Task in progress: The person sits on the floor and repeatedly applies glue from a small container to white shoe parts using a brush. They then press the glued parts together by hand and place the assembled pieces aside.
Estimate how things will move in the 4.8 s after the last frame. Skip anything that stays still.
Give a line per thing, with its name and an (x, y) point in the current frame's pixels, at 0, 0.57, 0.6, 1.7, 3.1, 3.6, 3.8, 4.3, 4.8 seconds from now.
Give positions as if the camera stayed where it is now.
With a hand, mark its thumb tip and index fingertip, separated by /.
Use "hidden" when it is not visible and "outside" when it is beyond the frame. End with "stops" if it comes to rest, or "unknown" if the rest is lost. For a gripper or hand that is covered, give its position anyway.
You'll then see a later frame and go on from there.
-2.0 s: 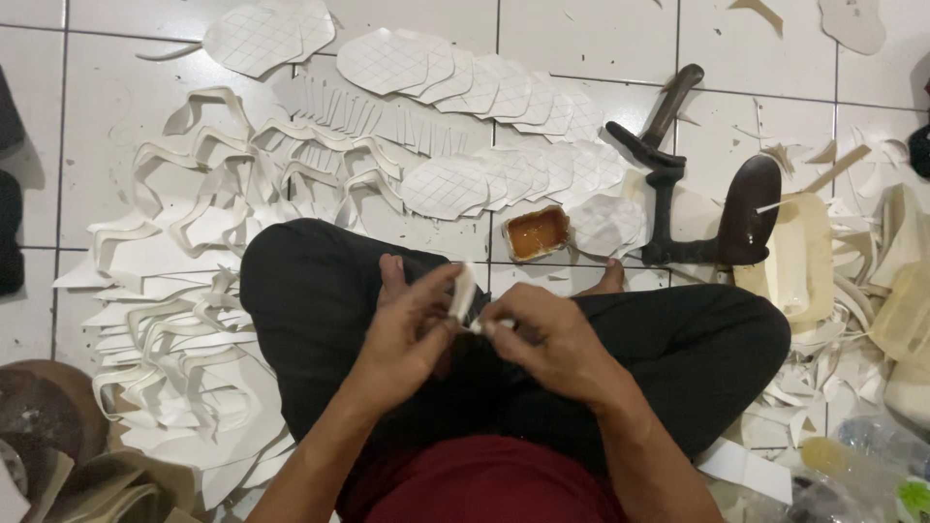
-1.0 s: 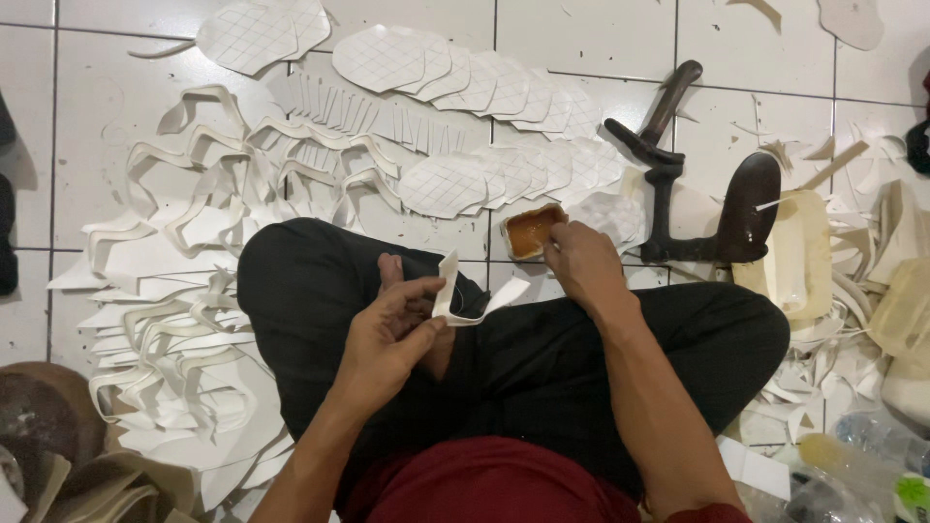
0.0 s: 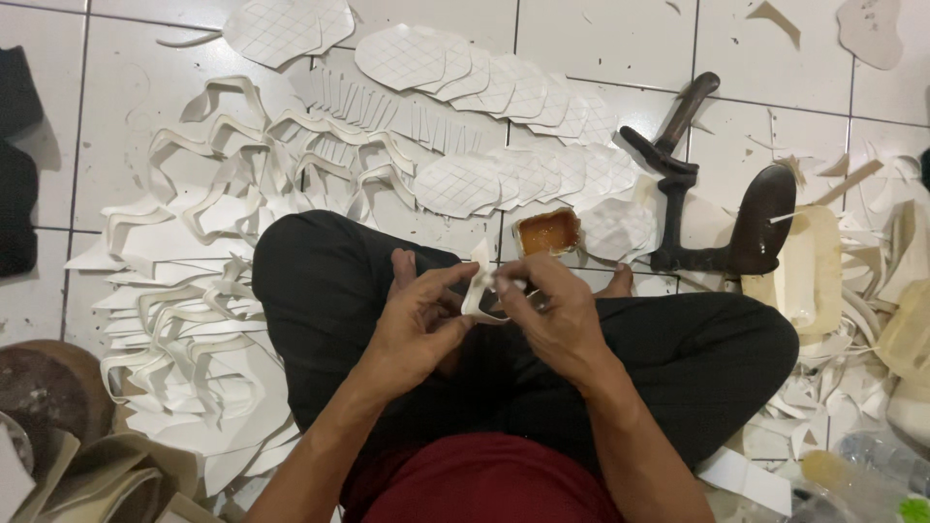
small glue brush: (509, 285) (500, 304) (500, 304) (512, 310) (574, 244) (497, 319) (508, 290) (499, 317) (502, 298)
left hand: (470, 325)/(474, 267) (472, 314)/(475, 269) (473, 311)/(474, 270) (456, 290)/(461, 270) (464, 319)/(471, 268) (468, 325)/(479, 266) (475, 326)/(487, 264) (467, 321)/(479, 268) (471, 302)/(473, 253)
right hand: (495, 284)/(494, 279) (489, 304)/(487, 295) (490, 302)/(486, 295) (507, 310)/(504, 305) (571, 243)/(569, 239) (491, 321)/(489, 311) (497, 291)/(497, 284) (489, 318)/(484, 312) (492, 299)/(488, 291)

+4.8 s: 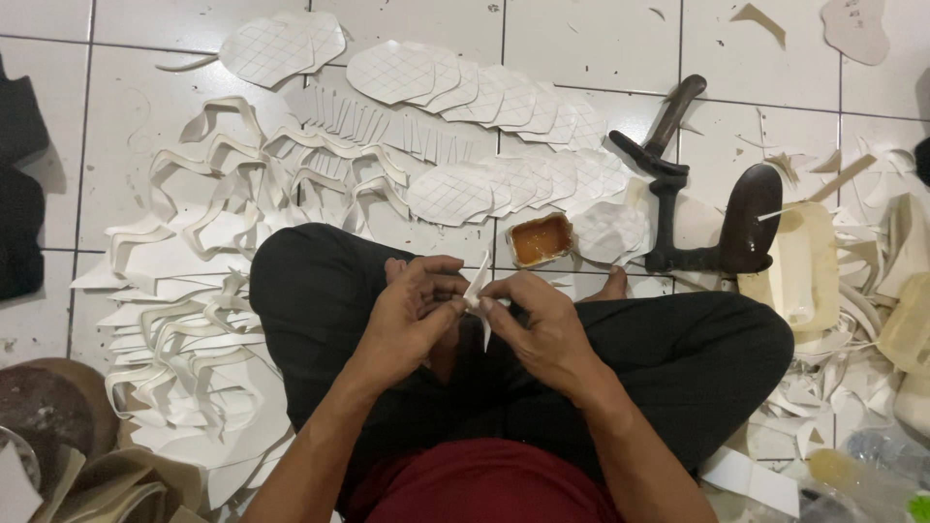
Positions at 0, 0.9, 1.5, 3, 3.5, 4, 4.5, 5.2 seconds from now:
small glue brush: (491, 302) (532, 237) (548, 252) (495, 311) (515, 299) (533, 289) (548, 280) (567, 262)
white curved shoe strip: (475, 296) (454, 303) (454, 300) (476, 289) (468, 285) (450, 271) (193, 239) hidden
left hand: (461, 307)/(463, 259) (437, 310)/(452, 299) (452, 315)/(451, 276) (464, 316)/(475, 265) (455, 309)/(461, 257) (442, 291)/(446, 237) (198, 273)/(155, 240) (137, 359)/(124, 346)
right hand: (481, 303)/(478, 296) (534, 239)/(533, 235) (545, 257)/(555, 261) (481, 318)/(488, 311) (473, 315)/(476, 309) (462, 345)/(460, 342) (539, 283)/(536, 282) (564, 264)/(563, 260)

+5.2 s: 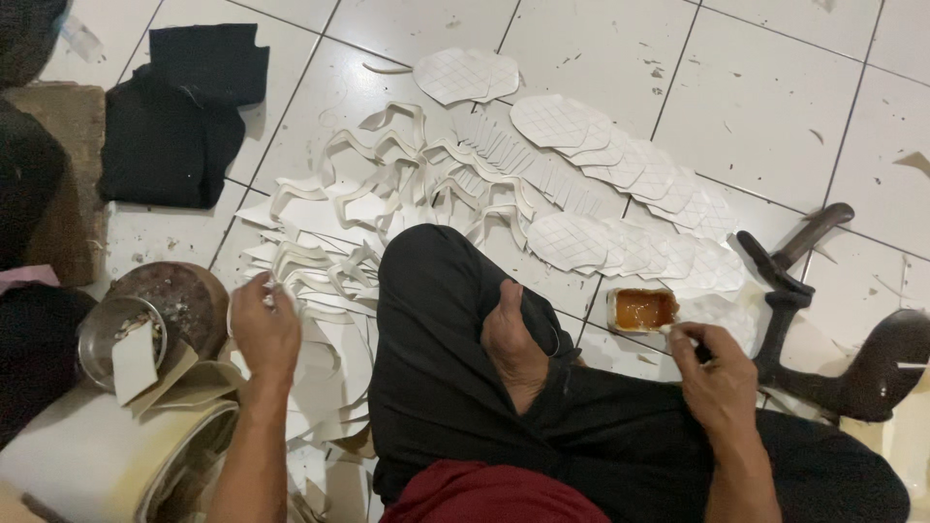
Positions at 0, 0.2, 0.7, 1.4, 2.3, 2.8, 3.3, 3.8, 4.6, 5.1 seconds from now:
small glue brush: (679, 334) (688, 336) (679, 325) (651, 304) (677, 338) (671, 324) (680, 331) (671, 326) (680, 313) (672, 325)
white curved shoe strip: hidden hidden (349, 269) (403, 298) (602, 354) (618, 352) (620, 350) (620, 353) (582, 345) (588, 341)
left hand: (280, 286)/(272, 273) (339, 267)/(344, 244) (350, 271)/(347, 259) (380, 285)/(373, 263) (596, 342)/(605, 305) (612, 357)/(628, 315) (616, 353)/(636, 311) (609, 365)/(634, 319) (568, 335)/(580, 309) (580, 344)/(591, 312)
right hand: (676, 335)/(674, 331) (687, 335)/(685, 335) (669, 318)/(675, 319) (650, 307)/(647, 316) (665, 334)/(662, 328) (660, 317)/(658, 310) (677, 325)/(671, 321) (664, 322)/(661, 318) (671, 310)/(673, 310) (663, 329)/(667, 338)

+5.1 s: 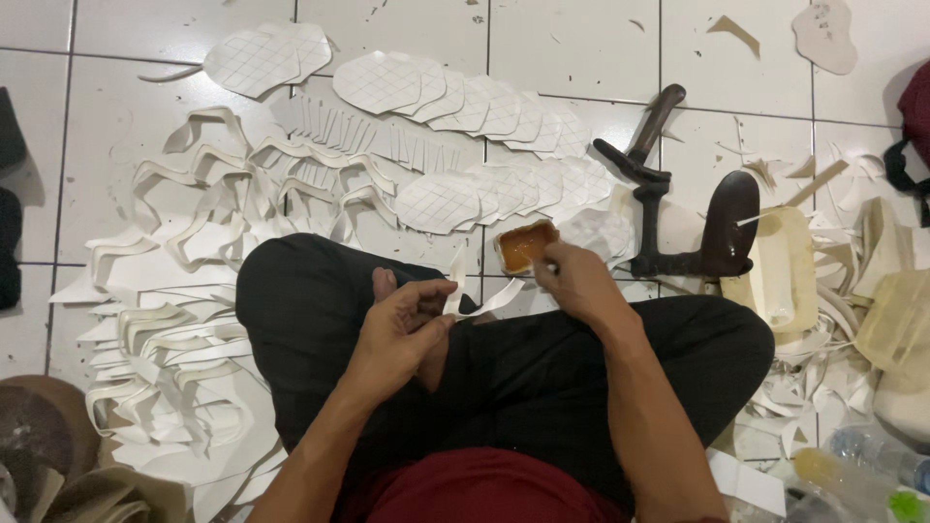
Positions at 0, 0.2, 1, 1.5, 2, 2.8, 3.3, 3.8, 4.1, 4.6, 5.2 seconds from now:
small glue brush: (543, 263) (539, 265) (482, 311) (488, 302) (490, 303) (521, 246) (537, 254) (526, 271) (479, 299) (476, 314) (475, 299)
white curved shoe strip: (459, 314) (464, 311) (469, 299) (473, 295) (468, 307) (444, 312) (445, 307) (449, 300) (457, 300) (457, 301) (464, 305)
left hand: (451, 320)/(453, 283) (458, 320)/(458, 281) (462, 324)/(470, 278) (463, 309)/(468, 285) (466, 321)/(472, 284) (443, 326)/(441, 291) (447, 325)/(447, 284) (455, 322)/(452, 275) (461, 327)/(459, 273) (463, 322)/(466, 275) (459, 313)/(456, 291)
right hand: (536, 270)/(544, 276) (534, 265)/(534, 262) (473, 313)/(471, 306) (474, 299)/(473, 297) (481, 302)/(478, 297) (520, 245)/(521, 242) (532, 261)/(542, 263) (524, 270)/(519, 266) (466, 297)/(466, 290) (460, 318)/(459, 308) (468, 297)/(462, 296)

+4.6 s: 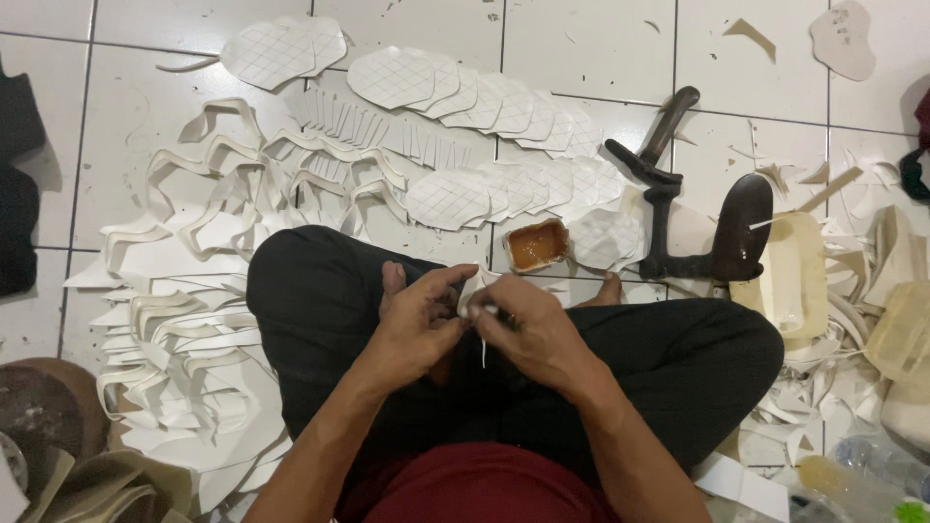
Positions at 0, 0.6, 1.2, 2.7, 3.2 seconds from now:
left hand: (471, 317)/(476, 271) (468, 308)/(465, 286) (462, 311)/(460, 282) (458, 311)/(457, 254) (455, 310)/(453, 254)
right hand: (469, 313)/(469, 303) (477, 292)/(472, 292) (491, 291)/(484, 291) (477, 306)/(475, 299) (468, 320)/(469, 319)

